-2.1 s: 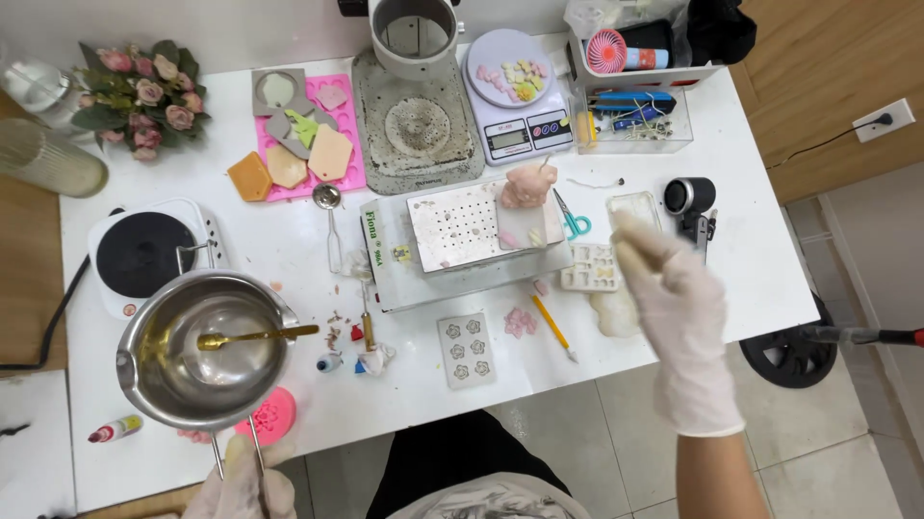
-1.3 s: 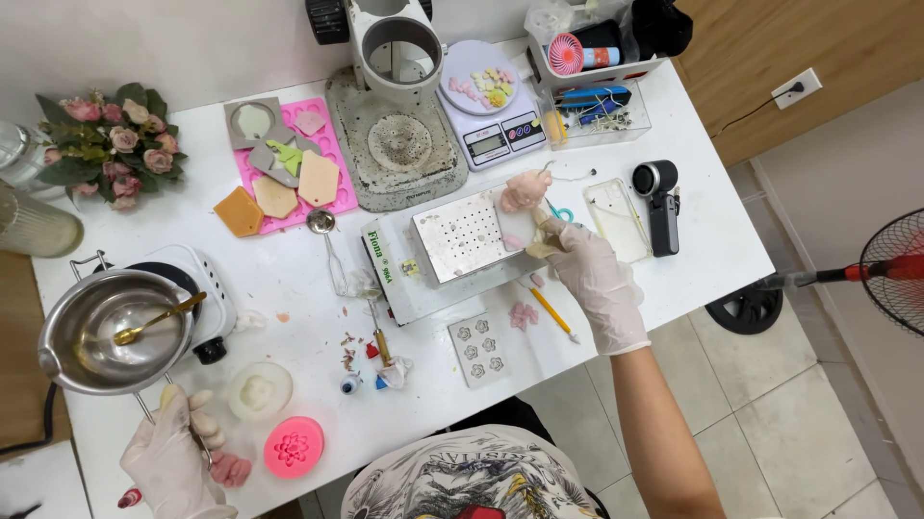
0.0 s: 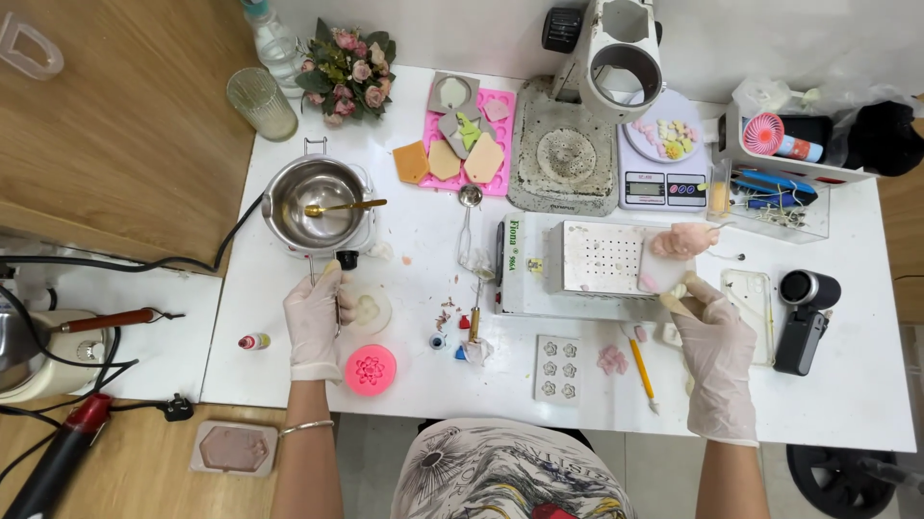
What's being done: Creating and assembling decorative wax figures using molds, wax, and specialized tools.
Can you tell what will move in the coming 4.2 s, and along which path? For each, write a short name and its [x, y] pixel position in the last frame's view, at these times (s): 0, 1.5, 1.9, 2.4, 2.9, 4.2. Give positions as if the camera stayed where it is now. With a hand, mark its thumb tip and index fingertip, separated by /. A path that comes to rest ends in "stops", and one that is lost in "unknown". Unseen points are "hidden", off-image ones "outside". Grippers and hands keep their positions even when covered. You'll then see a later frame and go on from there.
steel melting pot with wire handle: [318, 206] [290, 204] [290, 204] [290, 204] [295, 208] [318, 200]
long gold spoon: [344, 206] [315, 199] [320, 179] [340, 174] [350, 183] [367, 175]
small cream wax piece: [677, 291] [268, 280] [266, 283] [292, 316] [337, 313] [370, 304]
left hand: [334, 266]/[343, 283] [278, 280]/[285, 263] [275, 286]/[281, 268] [309, 317]/[312, 301] [359, 317]/[360, 300] [379, 310]/[375, 291]
right hand: [667, 299]/[690, 282] [320, 177]/[330, 181] [324, 154]/[317, 164] [337, 143]/[333, 159] [360, 146]/[351, 161] [378, 137]/[372, 154]

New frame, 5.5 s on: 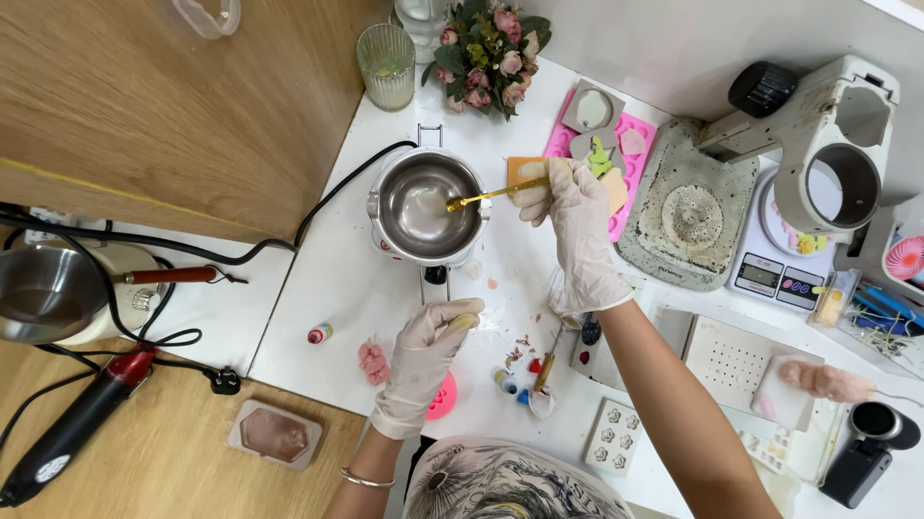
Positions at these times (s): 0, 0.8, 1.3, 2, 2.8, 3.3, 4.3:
long gold spoon: [498, 192] [498, 192] [487, 215] [492, 227] [511, 198] [475, 239] [572, 254]
small cream wax piece: [463, 321] [431, 273] [408, 237] [418, 237] [436, 239] [486, 279] [773, 379]
left hand: [472, 324]/[475, 310] [382, 254]/[394, 240] [407, 254]/[410, 221] [421, 243]/[427, 221] [419, 253]/[432, 226] [466, 293]/[487, 266] [760, 379]/[764, 370]
right hand: [558, 160]/[533, 173] [582, 150]/[548, 167] [583, 163]/[544, 181] [602, 179]/[571, 190] [627, 159]/[585, 165] [508, 214]/[491, 219] [900, 486]/[864, 465]

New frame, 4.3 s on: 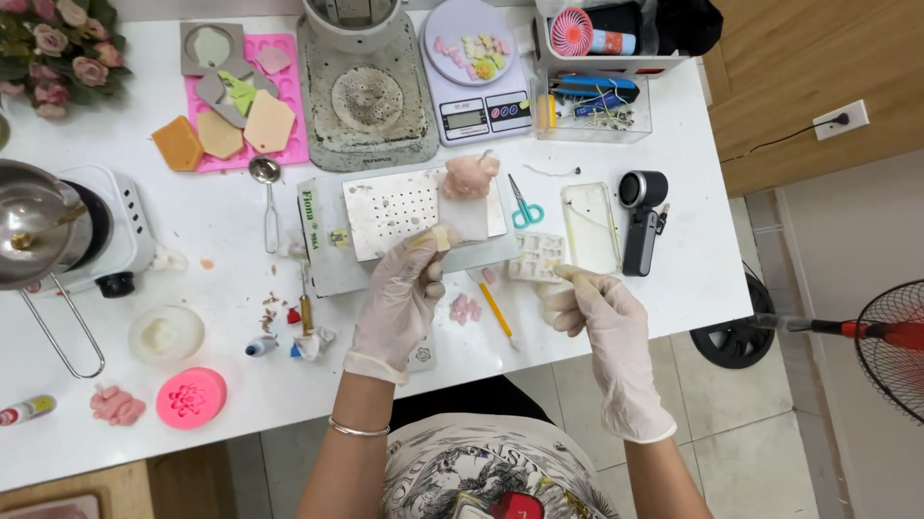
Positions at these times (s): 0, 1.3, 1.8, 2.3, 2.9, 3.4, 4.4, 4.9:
small cream wax piece: [440, 238] hidden hidden hidden hidden hidden [467, 213] [467, 213]
left hand: [422, 245]/[433, 233] [479, 221]/[481, 211] [477, 226]/[484, 205] [477, 224]/[486, 206] [485, 228]/[486, 203] [470, 243]/[444, 186] [449, 242]/[452, 196] unknown
right hand: [582, 279]/[564, 274] [610, 211]/[591, 211] [607, 219]/[592, 222] [603, 227]/[588, 231] [575, 237]/[559, 234] [503, 243]/[496, 198] [566, 155]/[571, 131] [501, 13]/[506, 14]

